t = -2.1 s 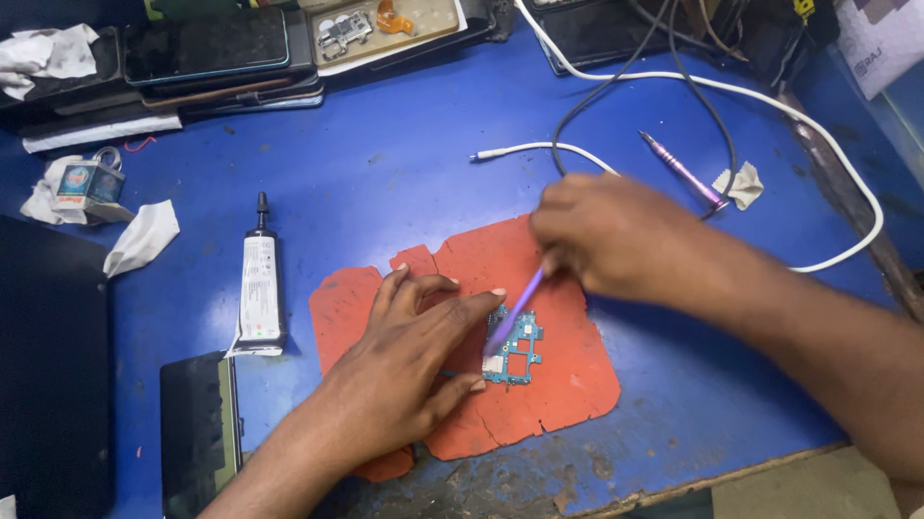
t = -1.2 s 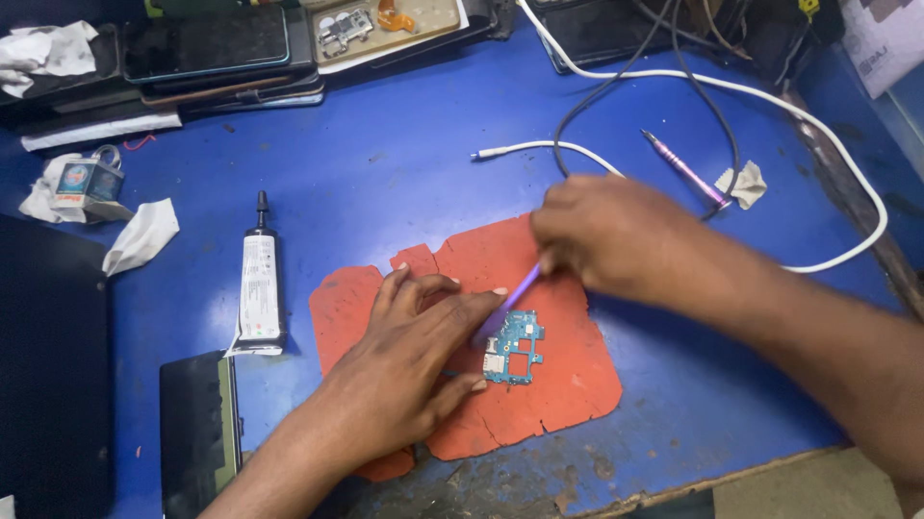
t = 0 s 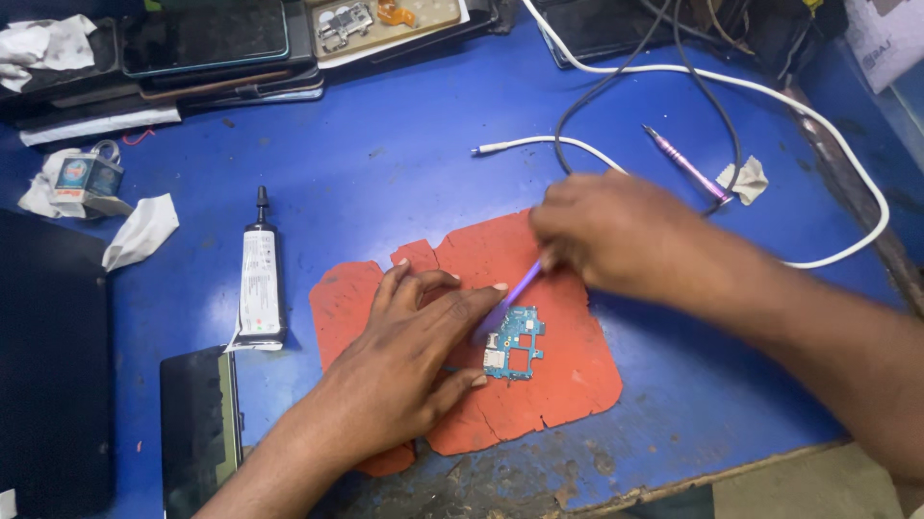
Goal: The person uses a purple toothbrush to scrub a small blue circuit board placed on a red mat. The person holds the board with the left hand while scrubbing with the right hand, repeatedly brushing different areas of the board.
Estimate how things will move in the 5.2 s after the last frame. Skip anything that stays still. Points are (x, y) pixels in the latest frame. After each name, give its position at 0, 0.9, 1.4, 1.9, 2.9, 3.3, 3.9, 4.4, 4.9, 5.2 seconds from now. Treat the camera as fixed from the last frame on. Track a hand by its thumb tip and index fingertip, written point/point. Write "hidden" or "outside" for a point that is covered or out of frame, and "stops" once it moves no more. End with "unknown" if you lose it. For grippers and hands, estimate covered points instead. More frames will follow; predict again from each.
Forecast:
purple toothbrush: (521, 285) (519, 297) (544, 268) (550, 283) (550, 283) (523, 301) (523, 307) (538, 272) (531, 282) (534, 284)
right hand: (550, 259)/(555, 245) (562, 258)/(563, 247) (567, 246)/(572, 239) (576, 261)/(571, 245) (575, 257)/(572, 241) (565, 260)/(560, 248) (558, 269)/(558, 256) (562, 249)/(564, 243) stops

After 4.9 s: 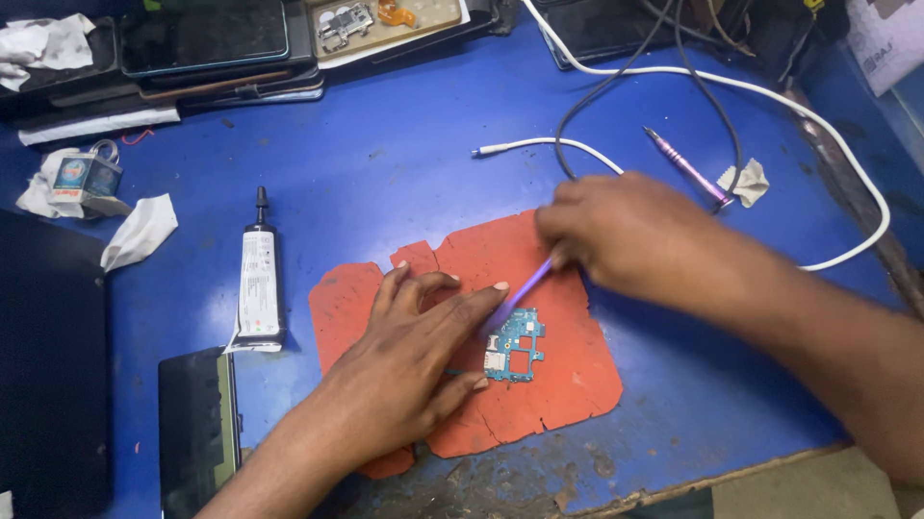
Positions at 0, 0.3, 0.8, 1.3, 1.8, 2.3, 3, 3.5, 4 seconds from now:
purple toothbrush: (530, 284) (533, 286) (523, 297) (550, 264) (538, 292) (536, 302) (538, 278) (520, 297) (538, 277)

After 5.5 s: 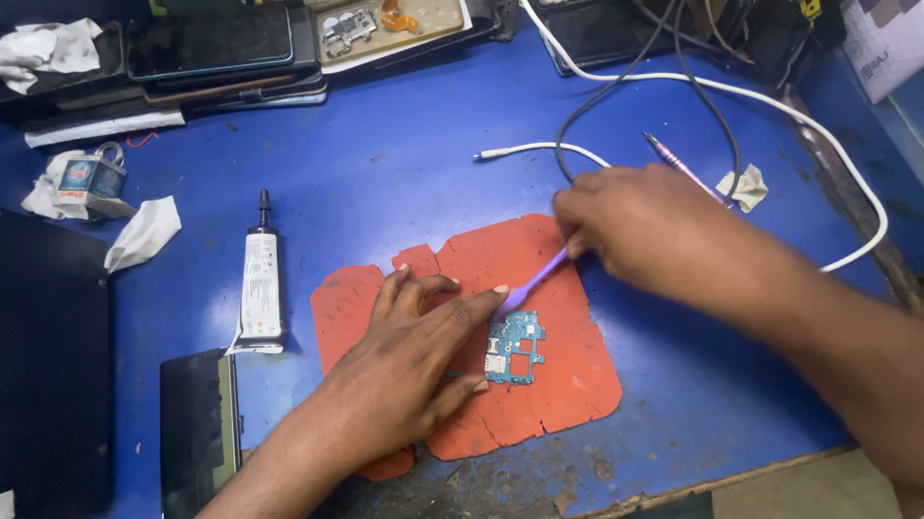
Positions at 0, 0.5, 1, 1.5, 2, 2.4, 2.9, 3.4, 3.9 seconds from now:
purple toothbrush: (549, 267) (550, 279) (540, 295) (557, 280) (543, 289) (554, 267) (527, 292) (523, 301) (540, 272)
right hand: (578, 251)/(575, 240) (582, 256)/(578, 241) (587, 255)/(576, 240) (572, 251)/(574, 242) (571, 261)/(575, 249) (569, 251)/(567, 238) (564, 260)/(565, 252) (566, 262)/(564, 256) (576, 253)/(570, 241)

